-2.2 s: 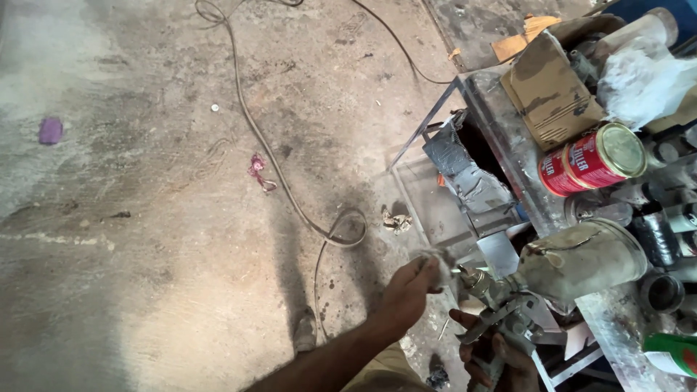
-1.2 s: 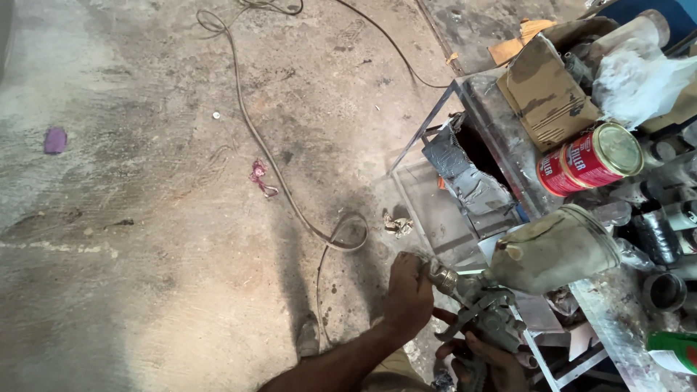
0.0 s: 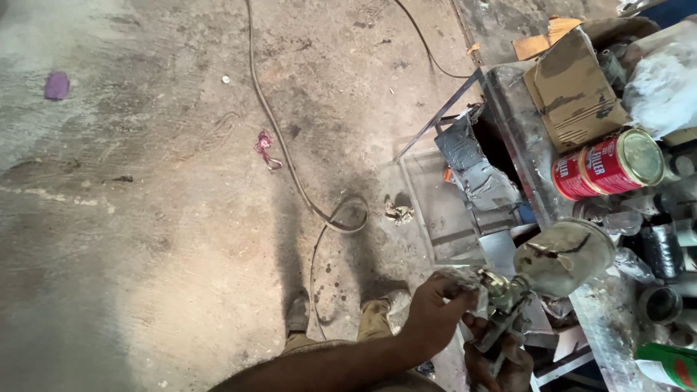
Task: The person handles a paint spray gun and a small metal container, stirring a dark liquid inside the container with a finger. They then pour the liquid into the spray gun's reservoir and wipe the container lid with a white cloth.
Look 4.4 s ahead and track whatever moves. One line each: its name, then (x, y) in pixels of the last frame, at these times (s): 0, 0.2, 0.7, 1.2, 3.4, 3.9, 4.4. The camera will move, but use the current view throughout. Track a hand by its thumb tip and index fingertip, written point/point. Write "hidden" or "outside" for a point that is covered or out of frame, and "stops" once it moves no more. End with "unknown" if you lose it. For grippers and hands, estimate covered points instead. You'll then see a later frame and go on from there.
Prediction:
metal paint spray gun with cup: (528, 283) (530, 283) (544, 322) (434, 303) hidden hidden outside
small dirty white rag: (462, 283) (473, 286) (449, 291) (367, 246) hidden hidden hidden
open green tin can: (668, 365) (668, 365) (668, 365) (668, 365) outside outside outside
left hand: (474, 293)/(482, 292) (485, 303)/(492, 297) (451, 288)/(451, 298) (376, 245)/(377, 247) outside outside outside

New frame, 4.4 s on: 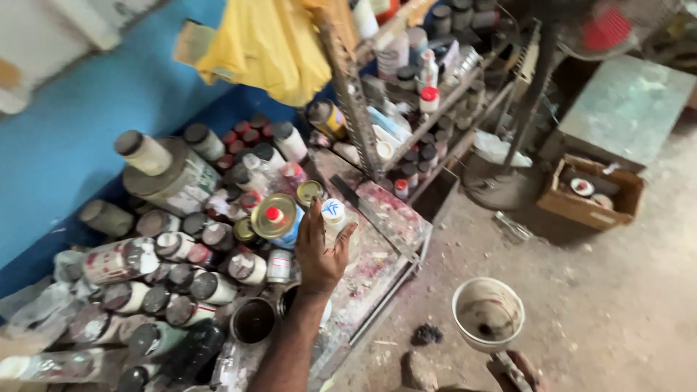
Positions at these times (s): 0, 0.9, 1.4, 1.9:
metal paint spray gun with cup: (491, 324) (529, 353) (517, 341) (547, 319)
clear plastic solvent bottle with white and blue cap: (335, 234) (414, 308) (406, 300) (362, 237)
left hand: (355, 226)/(316, 200) (547, 322)/(600, 314) (534, 315)/(594, 311) (370, 229)/(337, 202)
right hand: (498, 382)/(496, 368) (513, 375)/(518, 362) (507, 372)/(511, 355) (532, 381)/(530, 369)

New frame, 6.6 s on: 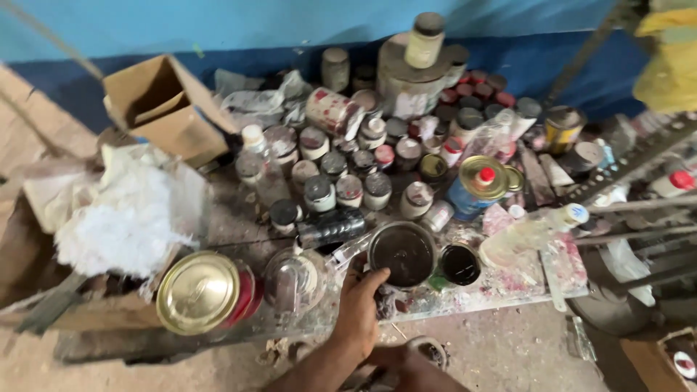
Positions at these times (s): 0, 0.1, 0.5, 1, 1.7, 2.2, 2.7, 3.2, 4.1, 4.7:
small dirty white rag: hidden hidden (398, 326) (456, 292) hidden hidden hidden hidden hidden hidden
round dark cup lid: (401, 255) (401, 258) (391, 271) (404, 280) (426, 285) (435, 290) stops
left hand: (383, 270)/(377, 255) (383, 272)/(374, 260) (379, 284)/(374, 274) (373, 273)/(387, 273) (397, 276)/(410, 278) (407, 279)/(418, 282) (405, 280)/(414, 283) (401, 277)/(409, 279) stops

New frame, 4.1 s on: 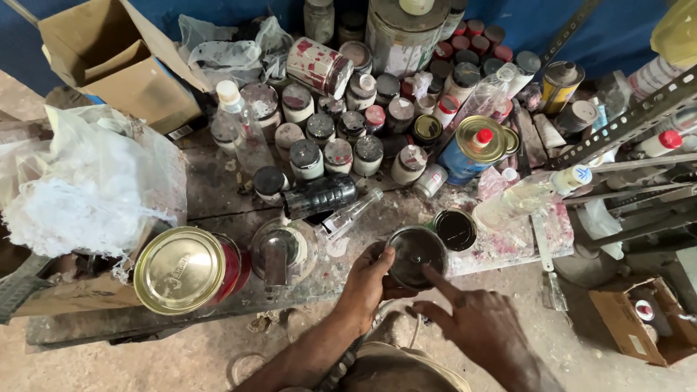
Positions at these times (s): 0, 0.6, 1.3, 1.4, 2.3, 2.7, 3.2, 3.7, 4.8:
round dark cup lid: (416, 257) (417, 257) (427, 271) (422, 264) (430, 278) (427, 275) (422, 263) (431, 276) (424, 270)
left hand: (386, 248)/(396, 250) (391, 249)/(394, 248) (401, 257)/(409, 262) (397, 255)/(405, 258) (401, 258)/(410, 261) (402, 260)/(406, 262) (400, 257)/(407, 258) (405, 262)/(408, 263) (398, 259)/(407, 267)
right hand: (421, 301)/(430, 263) (414, 308)/(416, 277) (428, 299)/(431, 244) (433, 312)/(434, 264) (433, 315)/(429, 260) (429, 301)/(444, 249) (416, 321)/(425, 283) (413, 323)/(418, 292) (419, 328)/(425, 293)

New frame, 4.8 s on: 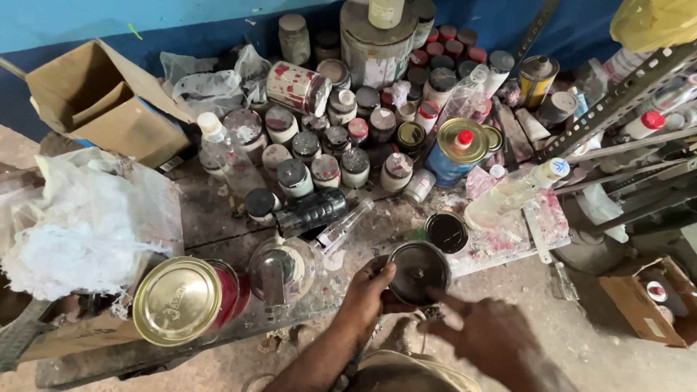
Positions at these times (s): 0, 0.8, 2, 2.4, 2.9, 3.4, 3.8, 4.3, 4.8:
round dark cup lid: (418, 273) (423, 278) (425, 275) (424, 279) (422, 253) (425, 207) (460, 210) (458, 223) (419, 229)
left hand: (392, 265)/(402, 272) (399, 270)/(402, 278) (401, 267)/(406, 268) (399, 270)/(408, 272) (398, 250)/(405, 247) (413, 214)/(410, 204) (446, 230)/(447, 202) (447, 249)/(461, 225) (391, 233)/(400, 233)
right hand: (416, 331)/(421, 295) (408, 341)/(411, 298) (404, 343)/(422, 286) (411, 348)/(423, 299) (441, 312)/(455, 272) (500, 303)/(509, 281) (538, 274)/(552, 255) (543, 233)/(537, 227) (528, 164)/(551, 150)

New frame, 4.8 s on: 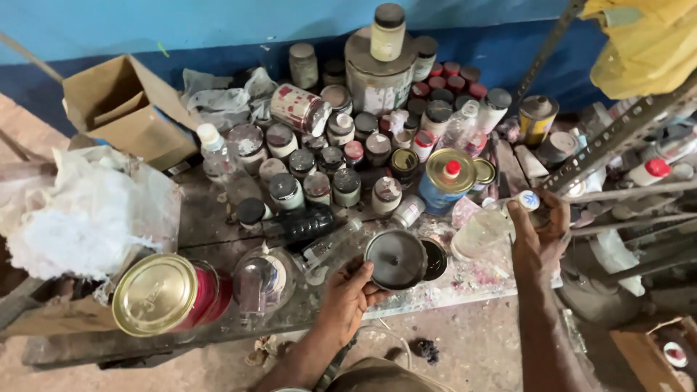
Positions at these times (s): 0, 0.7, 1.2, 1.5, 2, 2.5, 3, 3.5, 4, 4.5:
clear plastic solvent bottle with white and blue cap: (492, 230) (481, 222) (473, 233) (505, 282) (503, 291) (483, 295) (497, 240) (493, 226) stops
round dark cup lid: (395, 260) (386, 263) (392, 269) (399, 274) (405, 278) (406, 278) (395, 276) (388, 278) (388, 268) (384, 260)
left hand: (366, 262)/(377, 263) (358, 264)/(369, 261) (364, 268)/(374, 263) (372, 270)/(384, 267) (378, 271)/(391, 268) (378, 271)/(391, 273) (372, 275)/(379, 271) (369, 280)/(369, 271) stops
right hand: (510, 207)/(535, 195) (483, 208)/(536, 178) (459, 235)/(463, 184) (446, 280)/(399, 237) (442, 279)/(378, 244) (436, 285)/(389, 235) (487, 227)/(520, 174) (495, 220)/(552, 185) (502, 234)/(560, 204) (524, 252)/(552, 225)

